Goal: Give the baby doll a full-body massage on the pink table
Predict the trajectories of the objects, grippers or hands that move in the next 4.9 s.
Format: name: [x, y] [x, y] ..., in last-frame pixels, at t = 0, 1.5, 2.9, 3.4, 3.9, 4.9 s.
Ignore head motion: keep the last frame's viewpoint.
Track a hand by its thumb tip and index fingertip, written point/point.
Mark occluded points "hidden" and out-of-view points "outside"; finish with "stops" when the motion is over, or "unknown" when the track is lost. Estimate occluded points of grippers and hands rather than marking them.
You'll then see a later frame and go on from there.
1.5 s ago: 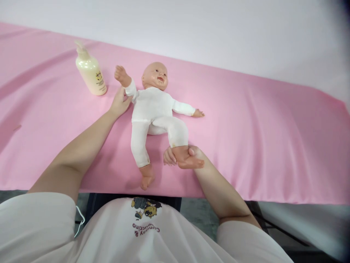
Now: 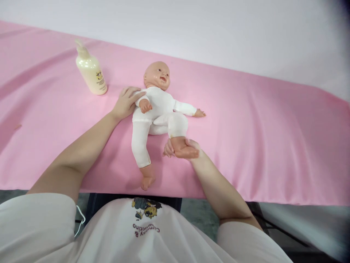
left hand: [140, 101]/[145, 94] [129, 89]/[125, 84] [129, 89]/[127, 87] [128, 87]/[125, 81] [134, 96]/[138, 85] [133, 95]/[133, 88]
right hand: [187, 138]/[174, 151] [195, 173]/[178, 175] [193, 152]/[176, 162] [178, 171]/[166, 169] [203, 162]/[182, 168] [186, 147]/[173, 158]

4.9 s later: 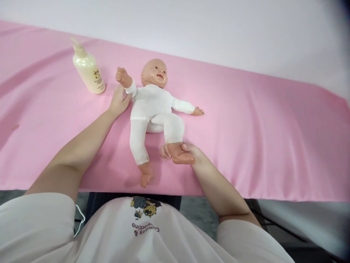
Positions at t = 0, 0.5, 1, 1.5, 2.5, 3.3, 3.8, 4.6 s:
left hand: [131, 93]/[131, 87] [125, 87]/[123, 82] [125, 88]/[124, 84] [134, 96]/[136, 84] [123, 86]/[122, 82] [126, 89]/[125, 83] [129, 91]/[128, 87] [140, 102]/[144, 91]

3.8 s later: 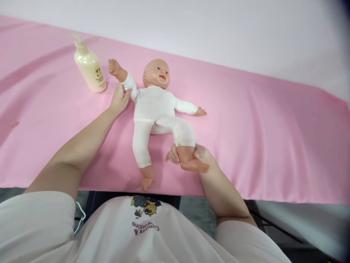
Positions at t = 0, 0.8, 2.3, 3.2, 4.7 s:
left hand: [131, 89]/[130, 86] [141, 102]/[146, 90] [134, 93]/[127, 80] [141, 102]/[148, 92] [131, 89]/[131, 84]
right hand: [196, 158]/[179, 160] [176, 123]/[171, 139] [192, 177]/[175, 176] [173, 129]/[167, 144] [183, 154]/[170, 160]

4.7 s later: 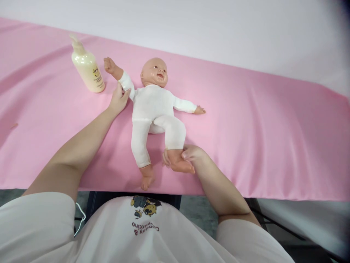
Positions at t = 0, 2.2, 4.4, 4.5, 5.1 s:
left hand: [130, 89]/[129, 84] [130, 91]/[132, 87] [128, 88]/[128, 84] [129, 89]/[130, 86] [138, 100]/[145, 91]
right hand: [182, 153]/[170, 159] [189, 168]/[174, 168] [188, 162]/[176, 165] [186, 155]/[175, 161] [172, 127]/[168, 141]

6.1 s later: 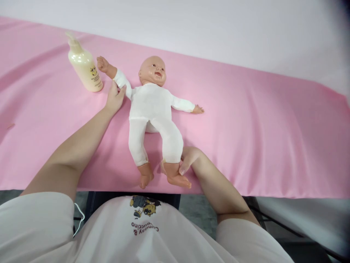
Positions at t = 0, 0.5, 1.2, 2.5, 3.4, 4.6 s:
left hand: [126, 85]/[125, 81] [131, 92]/[132, 82] [138, 99]/[143, 92] [131, 89]/[126, 83] [137, 99]/[142, 92] [123, 86]/[125, 77]
right hand: [182, 176]/[168, 172] [187, 151]/[173, 158] [173, 130]/[170, 143] [187, 163]/[175, 166] [170, 131]/[168, 144] [183, 163]/[168, 161]

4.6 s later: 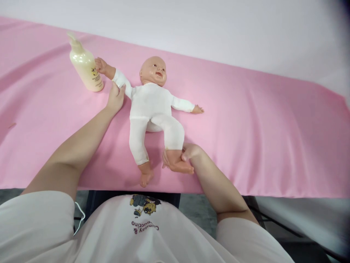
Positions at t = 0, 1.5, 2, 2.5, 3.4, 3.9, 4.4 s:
left hand: [124, 86]/[125, 77] [126, 86]/[124, 84] [125, 84]/[122, 83] [136, 98]/[136, 82] [134, 95]/[133, 81] [125, 85]/[122, 83] [128, 89]/[126, 83]
right hand: [183, 162]/[168, 160] [174, 166]/[162, 162] unknown

